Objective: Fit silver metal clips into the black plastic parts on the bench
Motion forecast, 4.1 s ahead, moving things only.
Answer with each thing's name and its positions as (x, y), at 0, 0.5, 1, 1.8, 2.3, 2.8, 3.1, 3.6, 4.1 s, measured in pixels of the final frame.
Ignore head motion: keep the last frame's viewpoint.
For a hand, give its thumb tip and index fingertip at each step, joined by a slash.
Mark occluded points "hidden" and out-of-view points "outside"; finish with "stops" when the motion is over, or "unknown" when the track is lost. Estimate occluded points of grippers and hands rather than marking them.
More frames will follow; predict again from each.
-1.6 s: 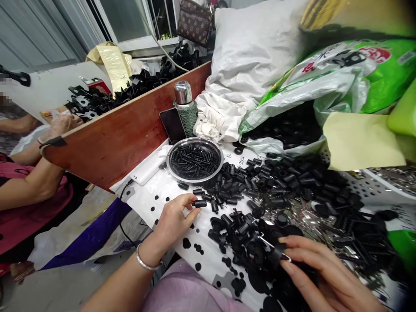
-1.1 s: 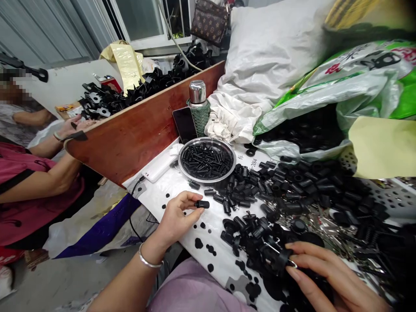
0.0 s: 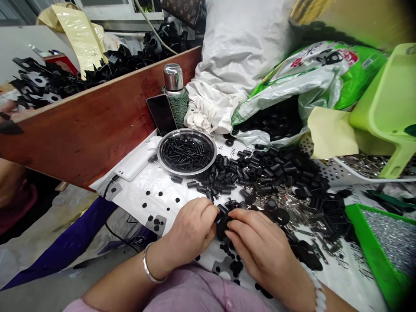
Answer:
black plastic disc with metal clip: (222, 228) (224, 229) (234, 228) (237, 227) (237, 228) (239, 235) (239, 235) (241, 240) (238, 239)
black plastic cylinder: (216, 218) (215, 226) (225, 225) (227, 224) (227, 229) (229, 233) stops
left hand: (211, 219)/(219, 215) (213, 228)/(226, 217) (226, 228)/(237, 216) (231, 229)/(235, 227) (231, 236)/(235, 228) (232, 238)/(239, 231) (232, 239)/(237, 235) (234, 242)/(238, 242) (232, 244)/(231, 248)
right hand: (235, 231)/(227, 226) (242, 231)/(229, 230) (247, 230)/(239, 226) (250, 238)/(231, 215) (239, 241)/(237, 217) (242, 251)/(238, 219) (249, 247)/(233, 220) (249, 250)/(231, 221) (244, 247)/(226, 220)

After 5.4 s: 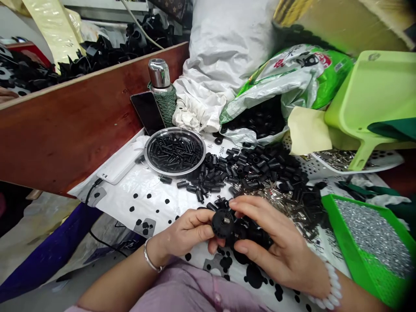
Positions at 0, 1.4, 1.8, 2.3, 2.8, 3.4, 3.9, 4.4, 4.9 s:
black plastic disc with metal clip: (224, 223) (236, 251) (236, 241) (232, 253) (234, 235) (240, 232) (239, 233) (240, 235) (245, 228)
black plastic cylinder: hidden (224, 245) (225, 239) (220, 245) (224, 231) (231, 232) (228, 229) (230, 232) (232, 224)
left hand: (218, 228)/(223, 238) (228, 253)/(231, 257) (228, 244)/(230, 251) (226, 252)/(225, 260) (225, 239)/(232, 227) (234, 242)/(236, 231) (243, 255)/(248, 209) (247, 256)/(247, 224) (230, 233)/(239, 212)
right hand: (238, 243)/(234, 208) (241, 272)/(223, 233) (254, 250)/(244, 237) (241, 269)/(224, 234) (241, 249)/(231, 218) (251, 232)/(245, 230) (253, 237)/(246, 233) (251, 237)/(247, 238) (259, 230)/(252, 227)

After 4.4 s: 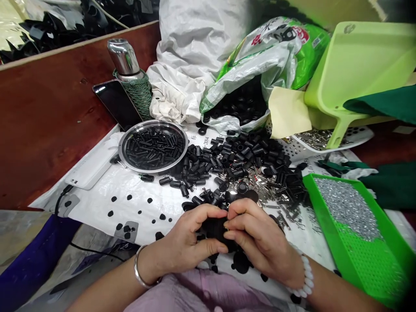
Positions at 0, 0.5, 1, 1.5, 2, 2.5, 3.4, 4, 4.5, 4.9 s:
black plastic disc with metal clip: (220, 229) (225, 220) (223, 219) (224, 224) (220, 229) (231, 250) (239, 235) (229, 203) hidden hidden
black plastic cylinder: (210, 226) (213, 218) (214, 220) (213, 222) (210, 226) (219, 244) (230, 232) (218, 198) hidden hidden
left hand: (228, 249)/(227, 216) (211, 227)/(220, 204) (215, 226)/(220, 215) (214, 227)/(220, 217) (209, 232)/(218, 220) (221, 254)/(224, 247) (225, 235)/(235, 224) (221, 202)/(225, 185) (197, 190)/(204, 178) (191, 188)/(201, 182)
right hand: (231, 229)/(227, 231) (239, 220)/(231, 219) (237, 221)/(228, 215) (236, 232)/(221, 209) (227, 243)/(216, 210) (237, 264)/(223, 230) (245, 248)/(236, 216) (284, 190)/(279, 168) (226, 147)/(226, 140) (199, 133)/(200, 127)

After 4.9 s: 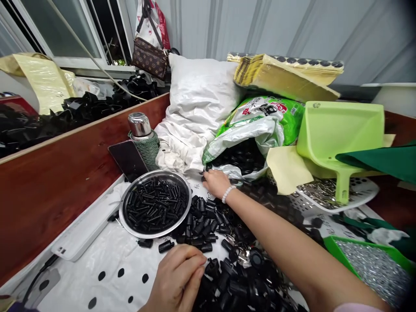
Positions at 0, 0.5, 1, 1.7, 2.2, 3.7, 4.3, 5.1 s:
round black plastic disc: hidden hidden (205, 199) (211, 294) outside outside outside outside
left hand: (198, 268)/(209, 261) (200, 266)/(208, 262) (190, 261)/(198, 245) (200, 304)/(207, 276) (198, 306)/(201, 280) outside/(218, 299) outside/(213, 288) outside/(221, 298)
right hand: (203, 183)/(204, 177) (206, 172)/(208, 166) (202, 196)/(200, 200) outside/(207, 301) outside/(205, 309) outside/(254, 302) outside outside

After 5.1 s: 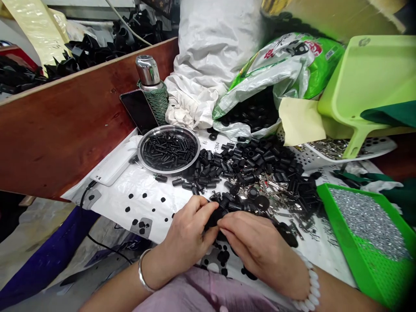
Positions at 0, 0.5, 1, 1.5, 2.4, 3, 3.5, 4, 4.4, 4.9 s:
round black plastic disc: (213, 218) (218, 220) (220, 220) (223, 224) (226, 223) (221, 222) (224, 226) (249, 208) (247, 207) (236, 216)
silver metal clip: (218, 224) (221, 222) (225, 221) hidden hidden hidden hidden (244, 203) (242, 204) (234, 214)
black plastic cylinder: (161, 179) (161, 179) (161, 179) (161, 179) (161, 179) (161, 179) (161, 179) (161, 178) (157, 186) (201, 195)
left hand: (213, 223)/(222, 204) (222, 234)/(225, 210) (211, 222)/(226, 203) (212, 222)/(226, 213) (217, 220)/(230, 223) (215, 219)/(225, 221) (218, 220)/(225, 222) (156, 182)/(157, 176) (159, 189)/(158, 181) (202, 200)/(203, 191)
right hand: (228, 230)/(215, 228) (230, 222)/(220, 226) (228, 229)/(222, 219) (220, 238)/(220, 208) (221, 239)/(222, 212) (232, 226)/(225, 218) (234, 232)/(225, 223) (255, 212)/(254, 206) (256, 211)/(252, 205) (247, 222)/(242, 215)

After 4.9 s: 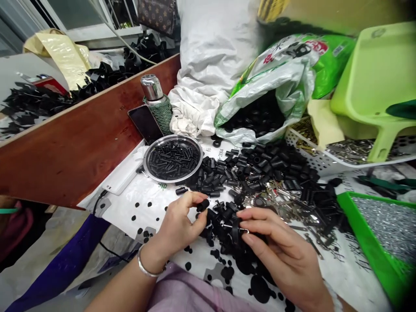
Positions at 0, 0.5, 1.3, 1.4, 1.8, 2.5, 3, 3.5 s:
round black plastic disc: (236, 230) (249, 227) (255, 228) (252, 235) (248, 261) (258, 285) (249, 258) (249, 256)
silver metal clip: (233, 228) (248, 224) (261, 227) (259, 236) (256, 254) (264, 281) (257, 252) (255, 247)
black plastic cylinder: (203, 205) (225, 218) (239, 226) (236, 230) (233, 257) (246, 285) (237, 260) (234, 255)
left hand: (203, 211)/(204, 202) (222, 218)/(233, 210) (252, 237)/(246, 227) (248, 241)/(249, 227) (244, 270)/(243, 259) (248, 295)/(259, 304) (246, 268)/(243, 266) (245, 265)/(252, 255)
right hand: (248, 237)/(241, 229) (262, 237)/(255, 228) (269, 233)/(261, 228) (268, 240)/(260, 235) (261, 260)/(252, 261) (270, 280)/(258, 287) (260, 257)/(251, 258) (262, 284)/(248, 240)

